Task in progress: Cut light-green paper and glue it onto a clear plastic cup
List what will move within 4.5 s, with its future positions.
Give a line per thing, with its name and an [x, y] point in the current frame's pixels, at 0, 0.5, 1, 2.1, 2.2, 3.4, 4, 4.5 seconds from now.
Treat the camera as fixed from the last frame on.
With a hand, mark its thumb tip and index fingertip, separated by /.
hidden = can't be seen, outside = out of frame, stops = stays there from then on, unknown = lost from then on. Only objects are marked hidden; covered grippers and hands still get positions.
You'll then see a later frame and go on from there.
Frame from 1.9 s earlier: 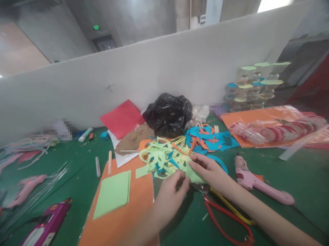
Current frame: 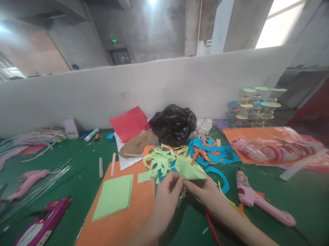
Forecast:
folded light-green paper: [189, 172] [189, 171] [189, 170] [185, 171] [184, 172] [187, 189] [188, 187] [181, 178]
left hand: [183, 176]/[183, 184] [184, 177]/[185, 186] [183, 177]/[181, 188] [180, 175]/[179, 183] [178, 173]/[179, 177] [181, 177]/[181, 186] [180, 177]/[181, 185] [173, 167]/[172, 177]
right hand: [182, 181]/[179, 177] [184, 178]/[180, 172] [183, 181]/[178, 179] [190, 173]/[192, 176] [189, 174]/[192, 179] unknown

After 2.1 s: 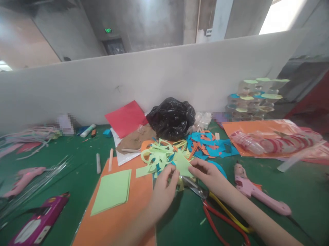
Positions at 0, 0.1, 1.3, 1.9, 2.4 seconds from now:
folded light-green paper: [183, 165] [182, 167] [185, 183] [186, 182] [179, 173]
left hand: [178, 169]/[177, 177] [176, 167]/[177, 171] [179, 171]/[178, 180] [178, 172]/[179, 180] [170, 162]/[170, 172]

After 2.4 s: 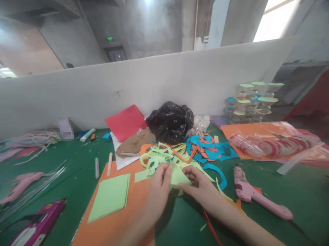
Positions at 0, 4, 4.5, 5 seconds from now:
folded light-green paper: [178, 176] [150, 143] [163, 140] [169, 141]
red-and-yellow scissors: [207, 213] hidden hidden [196, 176]
left hand: [170, 165]/[169, 176] [156, 151]/[154, 160] [167, 149]/[165, 149] [169, 150]/[169, 150]

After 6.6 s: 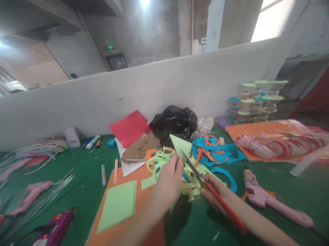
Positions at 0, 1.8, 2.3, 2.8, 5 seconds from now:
folded light-green paper: [180, 147] [187, 150] [190, 153] [192, 155] [194, 163]
red-and-yellow scissors: [205, 182] hidden [207, 185] [207, 186] [213, 188]
left hand: [182, 157]/[180, 169] [188, 161]/[180, 174] [190, 163]/[182, 175] [192, 164]/[184, 177] [196, 168]/[192, 178]

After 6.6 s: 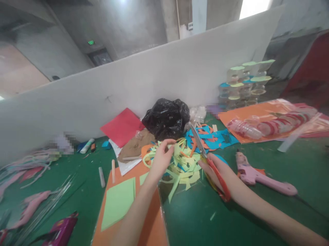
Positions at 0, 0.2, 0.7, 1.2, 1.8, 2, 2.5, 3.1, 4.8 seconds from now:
red-and-yellow scissors: hidden [205, 160] [198, 159] stops
small clear plastic cup: hidden hidden hidden hidden [201, 113] [200, 113] [201, 115] [199, 189] [200, 193]
left hand: [175, 145]/[177, 142] [170, 147]/[171, 143] [180, 158]/[181, 157] [178, 160]/[181, 161] [175, 153]/[176, 152] [173, 152]/[175, 149] [175, 152]/[177, 153] [174, 148]/[171, 142] [177, 149]/[179, 150]

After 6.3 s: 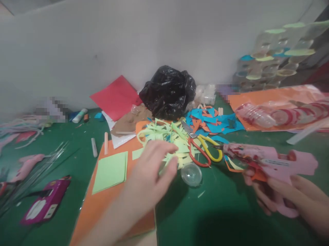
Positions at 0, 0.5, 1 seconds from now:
pink hot glue gun: [274, 165] [250, 173] hidden
left hand: [172, 156]/[175, 151] [192, 183]/[181, 165] [187, 181]/[187, 176]
right hand: [260, 176]/[256, 197] [237, 180]/[231, 194] unknown

